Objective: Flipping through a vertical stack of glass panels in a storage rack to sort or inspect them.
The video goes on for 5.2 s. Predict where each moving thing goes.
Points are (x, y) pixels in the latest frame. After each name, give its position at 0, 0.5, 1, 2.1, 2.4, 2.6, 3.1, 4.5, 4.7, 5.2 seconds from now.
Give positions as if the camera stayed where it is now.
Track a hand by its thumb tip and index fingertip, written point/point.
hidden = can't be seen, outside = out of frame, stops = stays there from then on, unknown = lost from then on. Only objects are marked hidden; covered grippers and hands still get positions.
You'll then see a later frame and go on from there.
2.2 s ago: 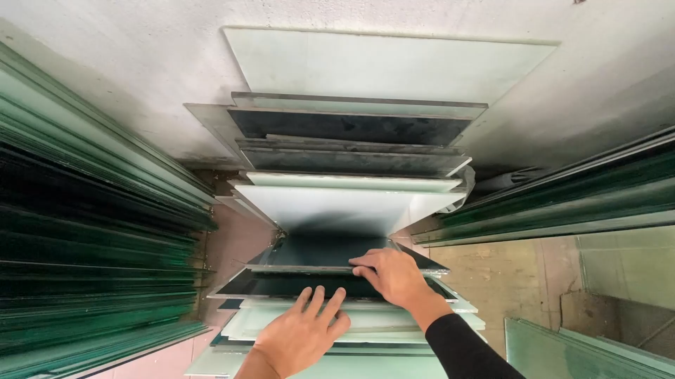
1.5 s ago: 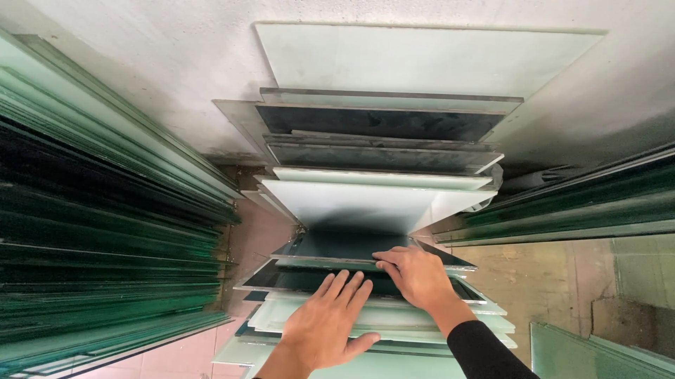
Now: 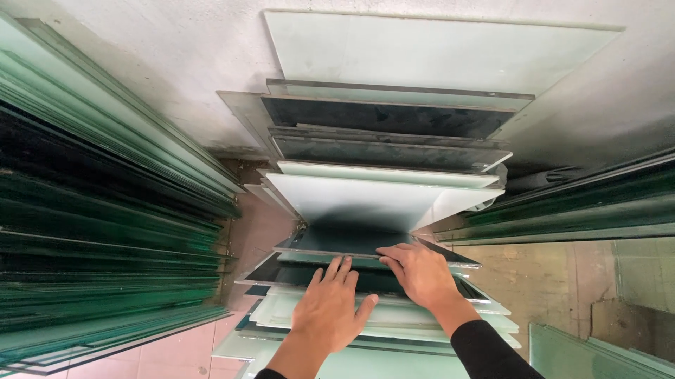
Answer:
dark tinted glass panel: (369, 245) (365, 246) (365, 246) (369, 244) (372, 243) (372, 242) (369, 242) (367, 212) (365, 207) (365, 207)
frosted whitish glass panel: hidden hidden hidden hidden hidden hidden hidden (370, 242) (369, 242) (375, 222)
left hand: (375, 296)/(353, 277) (374, 297)/(354, 270) (369, 298)/(360, 263) (356, 287)/(346, 255) (353, 286)/(346, 254) (355, 287)/(345, 253) (357, 289)/(345, 253) (359, 289)/(347, 254) (358, 287)/(349, 255) (359, 291)/(347, 290)
right hand: (386, 258)/(379, 252) (384, 258)/(379, 250) (385, 257)/(379, 250) (385, 254)/(380, 247) (386, 253)/(380, 248) (386, 252)/(381, 247) (385, 252)/(381, 247) (392, 228)/(381, 223) (385, 264)/(380, 250) (406, 221)/(403, 216)

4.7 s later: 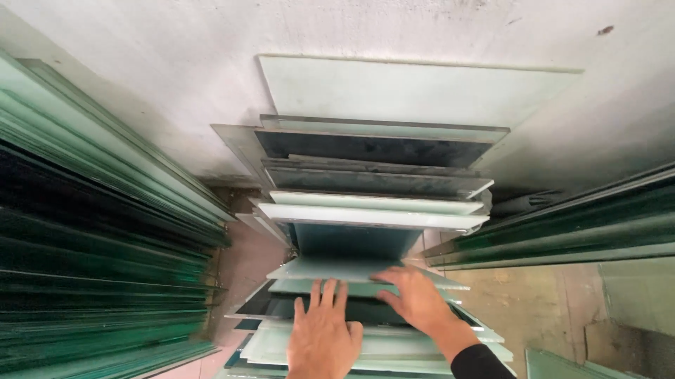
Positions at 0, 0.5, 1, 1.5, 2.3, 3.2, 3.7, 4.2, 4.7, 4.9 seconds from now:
frosted whitish glass panel: (361, 271) (366, 251) (365, 235) stops
small pale green glass panel: (359, 288) (359, 288) (359, 288) (339, 277) (344, 279) (342, 274) (346, 239) (361, 237) stops
black glass panel: (361, 311) (361, 311) (361, 311) (361, 311) (361, 311) (361, 311) (361, 311) (350, 284) stops
left hand: (351, 318)/(342, 285) (352, 321)/(341, 321) (354, 323)/(342, 324) (354, 325)/(341, 327) (353, 333)/(342, 331) (354, 323)/(343, 321) (351, 320)/(340, 315) (355, 315)/(344, 312) (354, 316)/(343, 299) (353, 317)/(343, 297)
right hand: (377, 293)/(373, 278) (397, 249)/(394, 244) (384, 299)/(387, 284) (383, 299)/(390, 297) (378, 302)/(379, 288) (380, 293)/(383, 286) (374, 258)/(371, 263) (397, 320)/(390, 311) (397, 319)/(392, 310) (397, 304)/(393, 297)

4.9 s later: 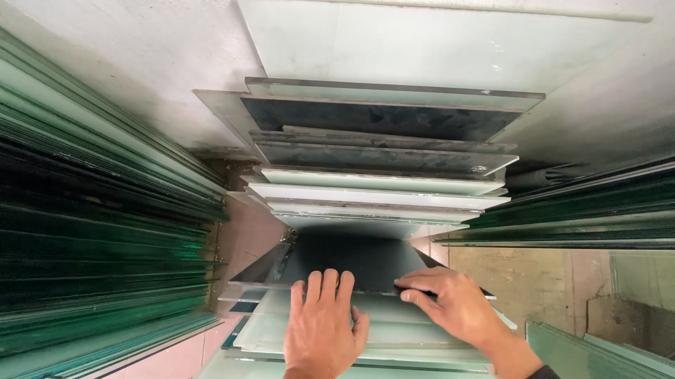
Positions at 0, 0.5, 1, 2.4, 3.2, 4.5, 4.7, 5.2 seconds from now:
black glass panel: (353, 263) (355, 240) (352, 237) (362, 220) (354, 220) (360, 219) (362, 218) (356, 224)
left hand: (355, 309)/(344, 287) (357, 309)/(350, 263) (353, 308)/(346, 256) (352, 308)/(342, 287) (351, 306)/(338, 292) (352, 305)/(338, 295) (352, 305)/(338, 295) (351, 308)/(342, 279)
right hand: (403, 295)/(398, 285) (404, 260)/(400, 255) (404, 256)/(400, 252) (458, 218)/(484, 223) (454, 222)/(478, 224) (458, 221)/(479, 224) (458, 218)/(480, 224) (459, 222)/(481, 231)

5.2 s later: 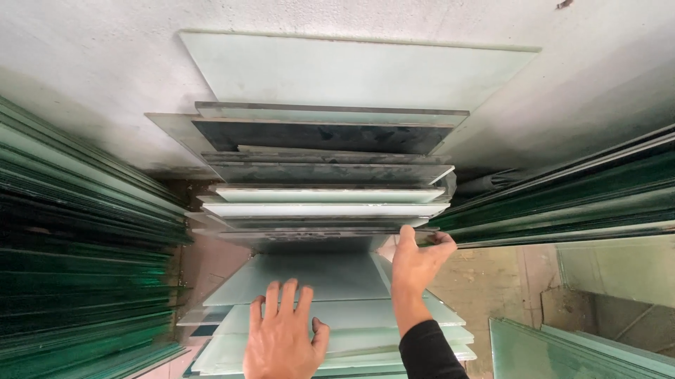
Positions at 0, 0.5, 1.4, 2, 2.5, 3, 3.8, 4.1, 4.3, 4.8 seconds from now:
black glass panel: (316, 240) (316, 247) (317, 226) stops
frosted grey-green glass panel: (319, 277) (319, 277) (319, 277) (311, 268) (312, 268) (315, 266) (335, 235) stops
clear glass panel: hidden hidden hidden hidden hidden hidden hidden (328, 282) (331, 281) (326, 262)
left hand: (315, 322)/(305, 295) (317, 320)/(309, 264) (318, 324)/(305, 324) (320, 332)/(312, 339) (321, 340)/(314, 345) (321, 336)/(315, 348) (321, 331)/(311, 302) (322, 328)/(313, 317) (335, 332)/(327, 322) (319, 332)/(310, 330)
right hand: (409, 232)/(430, 239) (411, 256)/(436, 259) (332, 274)/(337, 277) (221, 309)/(237, 297) (227, 305)/(237, 288) (233, 297)/(240, 289) (218, 321)/(232, 302) (236, 344)/(224, 309) (246, 337)/(240, 323) (279, 263)/(207, 265)

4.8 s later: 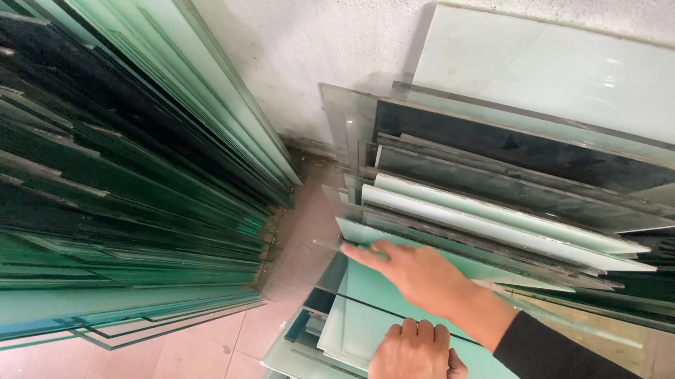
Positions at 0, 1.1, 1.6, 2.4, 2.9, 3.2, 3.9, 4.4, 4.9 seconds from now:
clear glass panel: (464, 285) (461, 260) (461, 259) (461, 259) (461, 259) (461, 259) (461, 259) (461, 259) hidden
clear glass panel: hidden (454, 306) (443, 301) (447, 260) stops
clear glass panel with dark edge: (422, 305) (422, 305) (422, 305) (422, 305) (422, 305) (429, 294) (421, 286) (440, 267) (440, 267)
frosted mint glass panel: (422, 326) (422, 326) (422, 326) (422, 326) (422, 326) (422, 326) (422, 326) (447, 333) (459, 346)
left hand: (439, 356)/(430, 350) (437, 362)/(422, 348) (438, 357)/(427, 356) (445, 357)/(426, 360) (439, 352)/(425, 364) (432, 352)/(423, 359) (432, 349)/(419, 363) stops
right hand: (415, 269)/(348, 248) (351, 279)/(343, 258) (396, 301)/(380, 290) (465, 308)/(451, 306) outside/(547, 351) (566, 371)/(547, 353) (583, 353)/(575, 340) outside outside

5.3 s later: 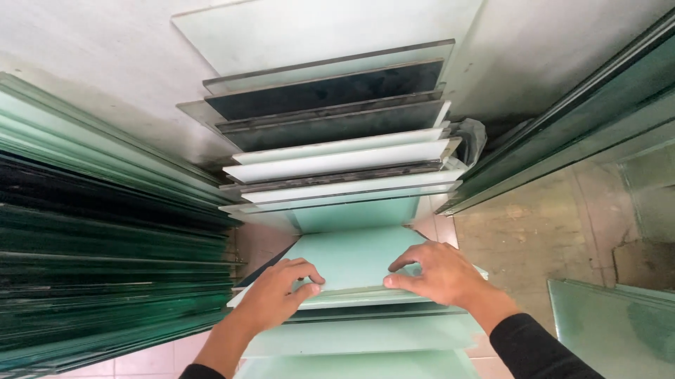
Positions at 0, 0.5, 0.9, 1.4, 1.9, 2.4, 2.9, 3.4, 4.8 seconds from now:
frosted mint glass panel: (356, 263) (354, 263) (352, 259) (352, 247) (348, 235) (348, 216) (346, 216) (335, 202) (342, 204)
frosted mint glass panel: hidden hidden hidden (358, 281) (358, 268) (351, 258) (351, 262) (347, 260) (354, 262)
left hand: (316, 285)/(322, 288) (315, 283)/(308, 292) (315, 277)/(306, 284) (312, 258)/(305, 268) (347, 293)/(336, 281) (355, 289)/(339, 283) (355, 289)/(336, 280) (354, 291)/(334, 282) (351, 286)/(335, 252)
right hand: (385, 280)/(393, 278) (384, 280)/(389, 269) (384, 273)/(390, 259) (383, 255)/(391, 252) (381, 231)/(391, 233) (492, 215)/(501, 243) (463, 233)/(467, 239) (381, 191)/(376, 157) (468, 265)/(488, 274)

